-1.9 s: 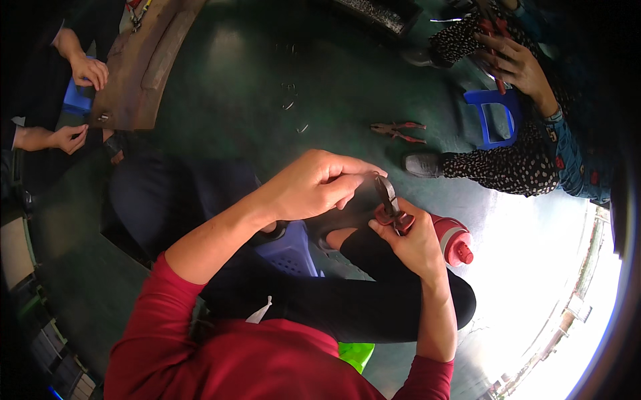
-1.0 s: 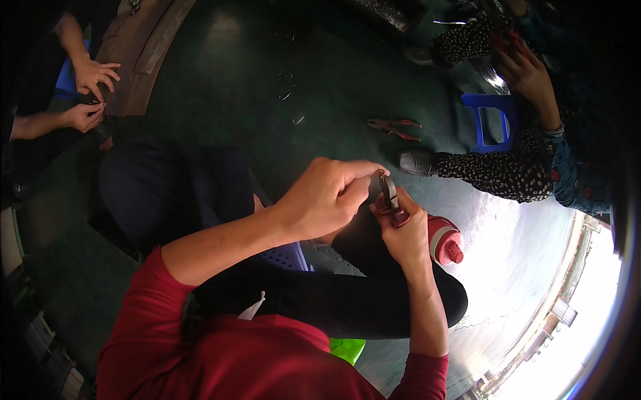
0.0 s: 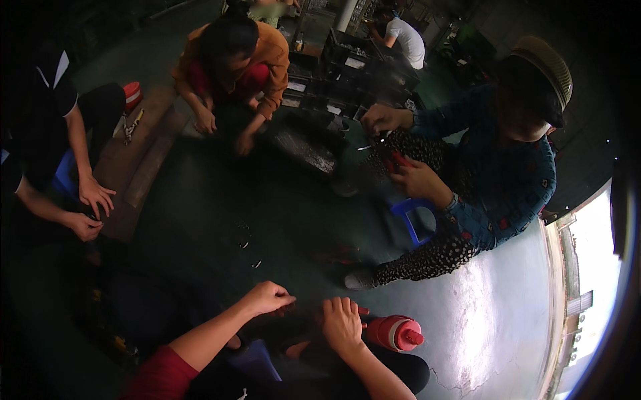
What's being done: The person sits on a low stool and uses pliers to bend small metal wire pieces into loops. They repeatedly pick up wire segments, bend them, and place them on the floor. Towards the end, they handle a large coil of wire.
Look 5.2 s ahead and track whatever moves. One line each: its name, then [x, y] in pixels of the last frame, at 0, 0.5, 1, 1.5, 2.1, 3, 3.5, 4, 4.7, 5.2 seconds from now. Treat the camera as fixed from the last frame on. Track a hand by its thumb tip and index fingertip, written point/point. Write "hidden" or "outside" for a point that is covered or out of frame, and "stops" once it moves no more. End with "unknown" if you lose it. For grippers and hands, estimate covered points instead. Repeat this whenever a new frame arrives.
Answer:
red-handled pliers: [322, 314] [325, 313] [342, 293] [325, 305] [317, 308] [324, 309] [328, 310] [330, 306] [331, 300] [341, 322]
small metal wire hook: [297, 291] [290, 290] [292, 267] [292, 271] [299, 283] [304, 286] [312, 290] [312, 283] [310, 279] [294, 216]
left hand: [295, 299]/[291, 304] [289, 292]/[291, 288] [287, 272]/[291, 264] [289, 272]/[294, 267] [294, 284]/[302, 280] [297, 289]/[306, 289] [299, 293]/[317, 290] [301, 291]/[316, 282] [299, 286]/[309, 273] [293, 217]/[291, 220]
right hand: [320, 317]/[326, 306] [329, 312]/[333, 296] [328, 313]/[331, 299] [318, 320]/[317, 305] [312, 322]/[313, 312] [311, 329]/[316, 316] [316, 324]/[320, 317] [321, 314]/[322, 306] [324, 315]/[323, 305] [356, 329]/[350, 320]

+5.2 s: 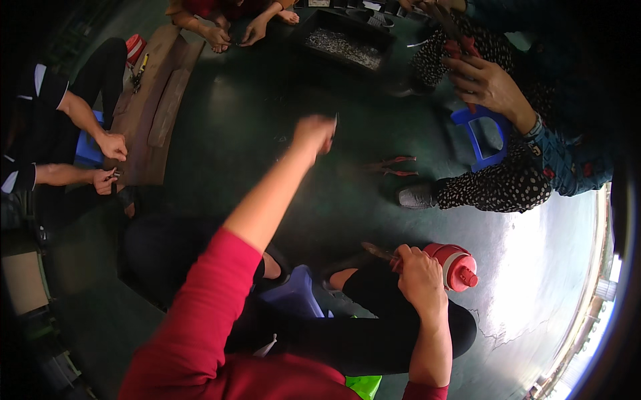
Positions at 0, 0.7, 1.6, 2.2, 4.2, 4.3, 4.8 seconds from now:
red-handled pliers: [391, 257] [385, 259] [375, 252] [359, 247] [361, 248] [357, 250] [342, 249]
small metal wire hook: [297, 180] [297, 180] [334, 208] [336, 213] [320, 193] [320, 192] [327, 194]
left hand: [334, 123]/[332, 126] [295, 181]/[292, 180] [333, 216]/[341, 217] [324, 218]/[336, 217] [316, 205]/[325, 208] [314, 203]/[324, 206] [321, 195]/[335, 193]
right hand: [407, 268]/[401, 256] [403, 266]/[398, 254] [369, 275]/[366, 258] [355, 271]/[350, 254] [351, 267]/[351, 249] [347, 273]/[345, 255] [332, 277]/[315, 255]

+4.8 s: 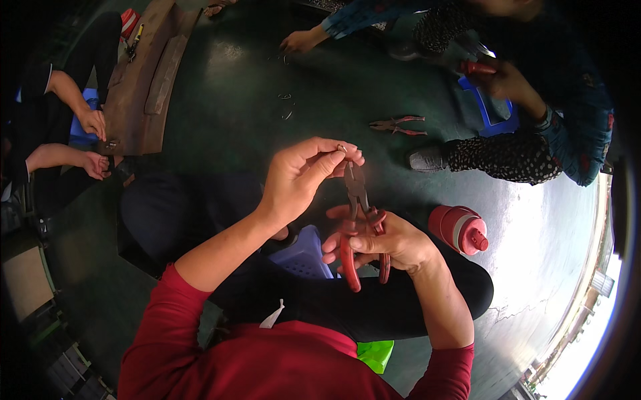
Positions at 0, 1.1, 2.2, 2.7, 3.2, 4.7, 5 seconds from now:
red-handled pliers: [360, 208] [379, 199] [387, 202] [388, 200] [406, 200] [399, 207] [395, 203]
small metal wire hook: [343, 150] [353, 170] [361, 177] [360, 175] [354, 151] hidden hidden
small metal wire hook: [287, 115] [287, 115] [287, 115] [287, 115] [287, 115] [342, 87] [367, 115]
left hand: [338, 150]/[353, 149] [343, 174]/[358, 170] [346, 182]/[366, 173] [347, 182]/[366, 171] [343, 165]/[346, 162] [335, 88]/[335, 92] [355, 117]/[362, 120]
right hand: [350, 239]/[330, 214] [369, 220]/[370, 205] [371, 211]/[376, 207] [379, 204]/[383, 197] [406, 216]/[411, 199] [412, 223]/[412, 202] [387, 221]/[392, 201]

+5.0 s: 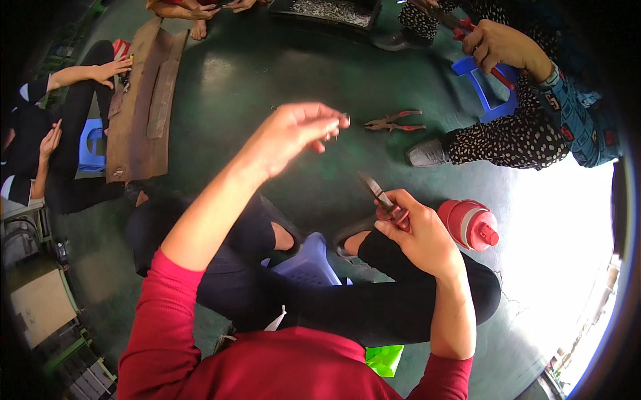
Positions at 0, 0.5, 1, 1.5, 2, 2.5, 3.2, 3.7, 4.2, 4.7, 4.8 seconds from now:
red-handled pliers: [388, 205] [359, 215] [364, 219] [375, 219] [377, 212] [371, 195] [333, 209] [371, 214] [374, 211] stops
small metal wire hook: [343, 119] [325, 183] [330, 193] [324, 200] [319, 197] [315, 171] [296, 148] [327, 185] [317, 186] stops
left hand: [334, 123]/[343, 125] [316, 183]/[330, 184] [321, 193]/[337, 192] [323, 206]/[339, 196] [326, 208]/[340, 196] [317, 178]/[332, 174] [299, 155]/[317, 146] [315, 176]/[334, 177] [321, 191]/[343, 189] [324, 197]/[346, 188] [324, 198]/[346, 188]
right hand: [381, 225]/[385, 204] [351, 238]/[353, 223] [352, 240]/[356, 226] [360, 228]/[367, 222] [373, 220]/[370, 206] [365, 204]/[364, 190] [320, 240]/[309, 229] [357, 233]/[365, 224] [362, 223]/[368, 216] [378, 221]/[375, 205] [379, 221]/[376, 203]

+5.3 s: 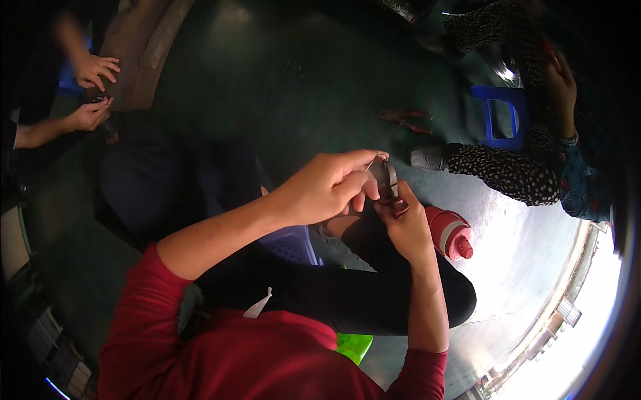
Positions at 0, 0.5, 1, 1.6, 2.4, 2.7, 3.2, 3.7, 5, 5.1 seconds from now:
red-handled pliers: [392, 193] [395, 212] [389, 221] [384, 227] [383, 229] [383, 225] [399, 209] [388, 208] stops
small metal wire hook: [376, 160] [328, 143] hidden hidden hidden hidden hidden hidden hidden hidden
small metal wire hook: hidden hidden hidden hidden hidden [299, 76] [370, 60] [374, 166] [373, 177] [376, 178]
left hand: [366, 174]/[384, 157] [324, 146]/[321, 148] outside [336, 53]/[331, 56] [295, 66]/[296, 63] [291, 82]/[291, 78] [348, 63]/[351, 68] [358, 160]/[367, 158] [355, 175]/[372, 178] [355, 177]/[373, 179]
right hand: [380, 208]/[384, 193] [411, 228]/[407, 210] [399, 236]/[403, 219] [387, 235]/[396, 225] [385, 233]/[394, 227] [385, 230]/[394, 223] [407, 223]/[408, 206] [377, 228]/[378, 214] [370, 224]/[373, 216] [370, 224]/[373, 215]

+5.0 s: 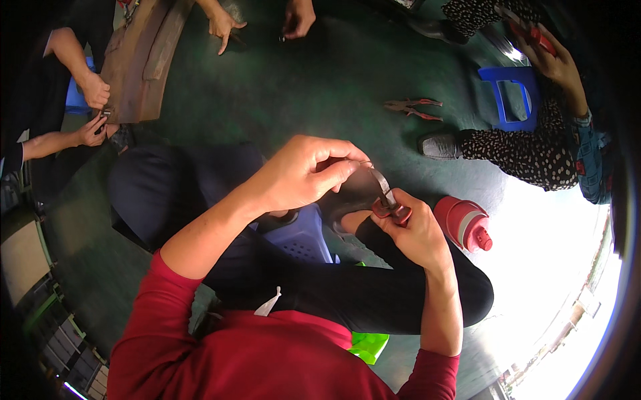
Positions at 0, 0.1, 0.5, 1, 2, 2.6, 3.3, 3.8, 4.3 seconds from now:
red-handled pliers: [389, 199] [390, 199] [389, 204] [397, 203] [395, 193] [376, 211] [393, 214] [380, 215] [379, 219]
small metal wire hook: [365, 164] [368, 165] [374, 169] [375, 173] [375, 162] [357, 141] [385, 171] [361, 145] [362, 161]
left hand: [351, 165]/[370, 166] [351, 166]/[371, 167] [355, 169]/[377, 172] [357, 179]/[374, 176] [365, 170]/[378, 164] [359, 145]/[366, 146] [374, 171]/[386, 168] [359, 147]/[371, 144] [364, 158]/[378, 152]
right hand: [374, 217]/[379, 208] [374, 216]/[378, 207] [371, 221]/[372, 212] [382, 211]/[388, 205] [387, 199]/[388, 189] [362, 241]/[345, 223] [374, 239]/[368, 230] [363, 238]/[363, 222] [365, 244]/[360, 226]

